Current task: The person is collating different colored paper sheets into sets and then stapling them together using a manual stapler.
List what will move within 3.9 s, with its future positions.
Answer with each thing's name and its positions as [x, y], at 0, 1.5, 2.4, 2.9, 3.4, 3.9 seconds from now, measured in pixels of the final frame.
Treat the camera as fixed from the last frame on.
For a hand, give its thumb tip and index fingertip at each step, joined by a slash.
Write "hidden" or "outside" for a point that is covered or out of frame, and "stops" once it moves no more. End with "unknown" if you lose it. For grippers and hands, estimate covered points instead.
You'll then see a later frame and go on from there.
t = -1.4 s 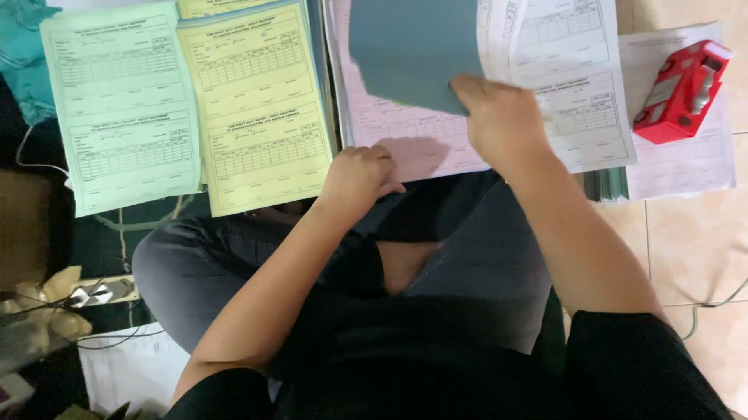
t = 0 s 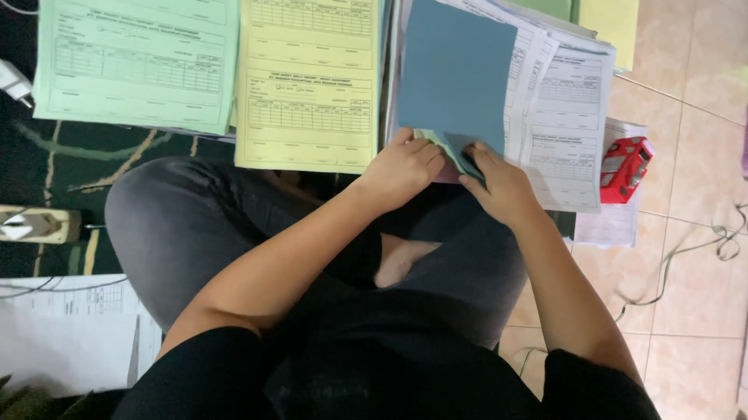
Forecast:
collated stack of colored paper sheets with blue cover: [465, 84] [300, 27] outside outside [461, 88] [568, 147]
left hand: [437, 154]/[436, 158] [265, 104]/[266, 110] [96, 92]/[94, 88] [272, 155]/[266, 127] [522, 229]/[514, 216] [514, 223]/[506, 217]
right hand: [461, 173]/[466, 150] [340, 121]/[357, 123] [163, 68]/[184, 67] [367, 19]/[384, 18] unknown

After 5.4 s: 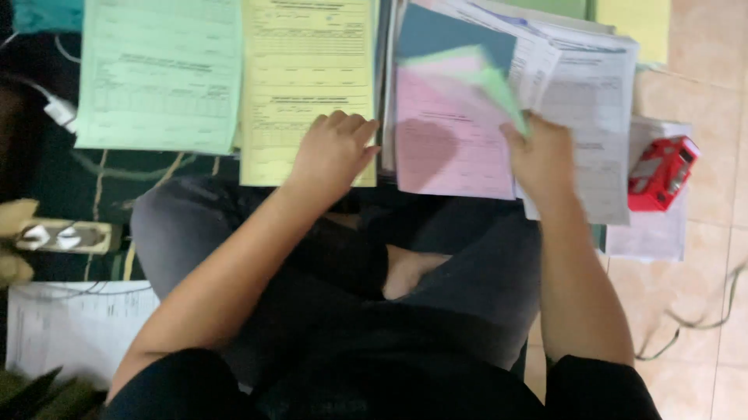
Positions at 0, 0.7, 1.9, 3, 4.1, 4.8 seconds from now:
collated stack of colored paper sheets with blue cover: [470, 72] [340, 62] outside [211, 26] [211, 54] outside
left hand: [372, 155]/[372, 131] [320, 169]/[312, 162] [329, 81]/[310, 87] [175, 128]/[178, 123] [178, 149]/[172, 131] [357, 194]/[360, 159]
right hand: [510, 131]/[520, 120] [347, 151]/[351, 135] [516, 59]/[543, 34] [232, 98]/[231, 91] [229, 131]/[235, 115] [334, 59]/[351, 58]

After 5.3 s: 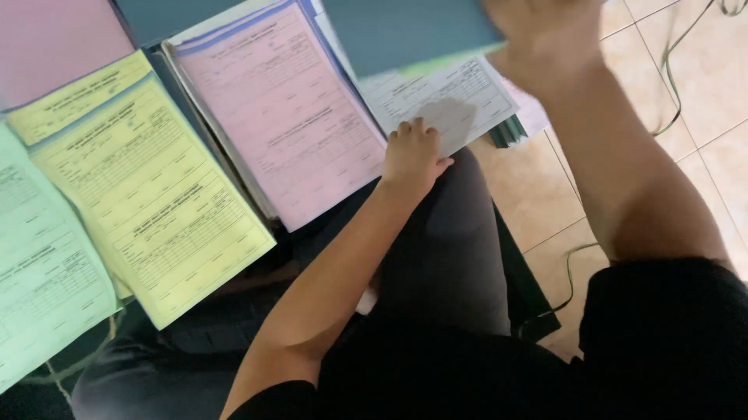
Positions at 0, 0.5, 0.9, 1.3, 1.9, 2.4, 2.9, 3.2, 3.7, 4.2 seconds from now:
collated stack of colored paper sheets with blue cover: [409, 26] [423, 50] [435, 41] [440, 32] [272, 106] [292, 60] [112, 183] [102, 185] [109, 182] [99, 180]
left hand: [445, 156]/[429, 141] [422, 144]/[417, 151] [440, 116]/[438, 120] [339, 170]/[325, 165] [305, 210]/[302, 215] [222, 251]/[193, 243] [207, 294]/[182, 274] [209, 295]/[174, 268] [185, 279]/[177, 278] [176, 281]/[176, 281]
right hand: [512, 27]/[514, 13] [477, 107]/[466, 106] [472, 110]/[457, 95] [498, 62]/[501, 49] [345, 166]/[326, 163] [356, 86]/[378, 77] [196, 224]/[185, 211] [205, 239]/[197, 222] [216, 241]/[204, 228] [224, 234]/[212, 219]

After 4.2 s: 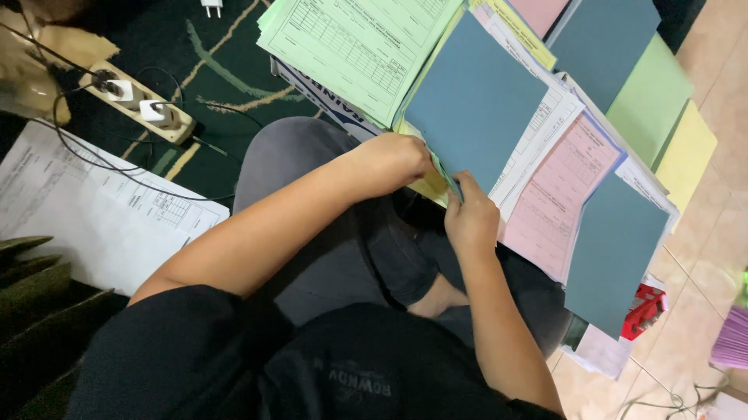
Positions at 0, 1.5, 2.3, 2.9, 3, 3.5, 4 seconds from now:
collated stack of colored paper sheets with blue cover: [485, 103] outside [520, 169] [481, 176] [481, 177] [489, 174] [526, 163]
left hand: [416, 177]/[416, 177] [335, 35]/[335, 41] [467, 114]/[438, 109] [431, 116]/[405, 112] [433, 123]/[418, 114] [445, 133]/[441, 112] [475, 131]/[481, 98]
right hand: [452, 193]/[457, 178] [355, 72]/[376, 66] [601, 199]/[576, 206] [552, 200]/[544, 207] [543, 208]/[544, 205] [537, 209]/[542, 201] [562, 209]/[574, 196]

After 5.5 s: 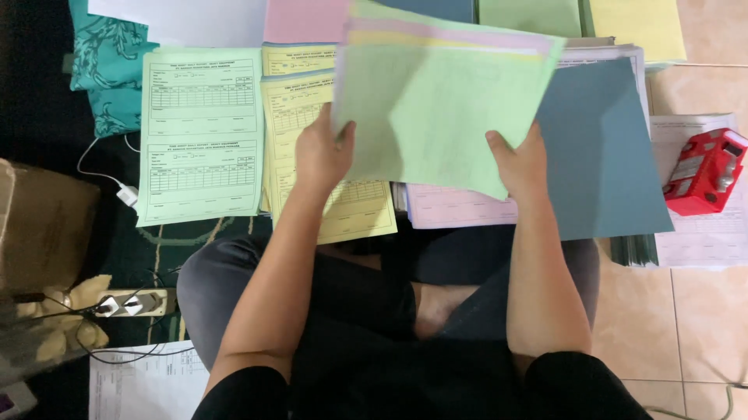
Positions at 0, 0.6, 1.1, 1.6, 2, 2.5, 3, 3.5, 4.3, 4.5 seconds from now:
collated stack of colored paper sheets with blue cover: [442, 103] [458, 128] [430, 108] [453, 128] [441, 112] [453, 121] [434, 118] [404, 132] [422, 105] [447, 85]
left hand: [357, 128]/[334, 107] [356, 141]/[331, 102] [365, 129]/[377, 101] [353, 132]/[328, 96] [364, 130]/[374, 107] [362, 144]/[342, 111] [315, 137]/[308, 117] [342, 141]/[352, 110] [368, 138]/[379, 114] [333, 141]/[338, 123]
right hand: [490, 136]/[510, 113] [556, 143]/[583, 83] [487, 139]/[488, 112] [545, 128]/[574, 91] [497, 137]/[500, 120] [544, 135]/[565, 107] [520, 151]/[538, 120] [467, 147]/[461, 130] [466, 143]/[467, 137] [506, 147]/[511, 137]

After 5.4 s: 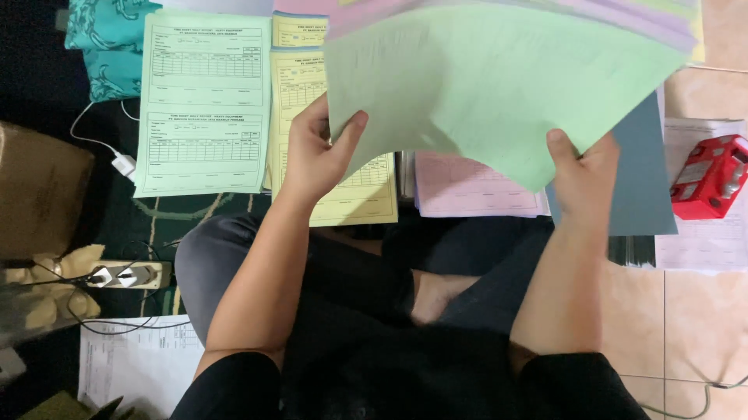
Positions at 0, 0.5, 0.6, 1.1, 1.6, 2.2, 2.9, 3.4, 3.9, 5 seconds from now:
collated stack of colored paper sheets with blue cover: [491, 84] [465, 91] [451, 104] [462, 114] [486, 82] [477, 119] [490, 84] [474, 102] [475, 112] [473, 95]
left hand: [361, 121]/[361, 102] [388, 115]/[346, 96] [390, 127]/[401, 100] [374, 122]/[348, 84] [370, 120]/[373, 100] [370, 113]/[361, 82] [362, 128]/[356, 100] [389, 123]/[390, 104] [386, 127]/[352, 88] [392, 117]/[361, 90]
right hand: [557, 133]/[564, 117] [522, 121]/[543, 115] [497, 133]/[505, 126] [544, 137]/[564, 109] [538, 131]/[548, 126] [567, 127]/[593, 99] [557, 141]/[580, 111] [513, 131]/[531, 119] [562, 139]/[592, 102] [547, 124]/[575, 105]

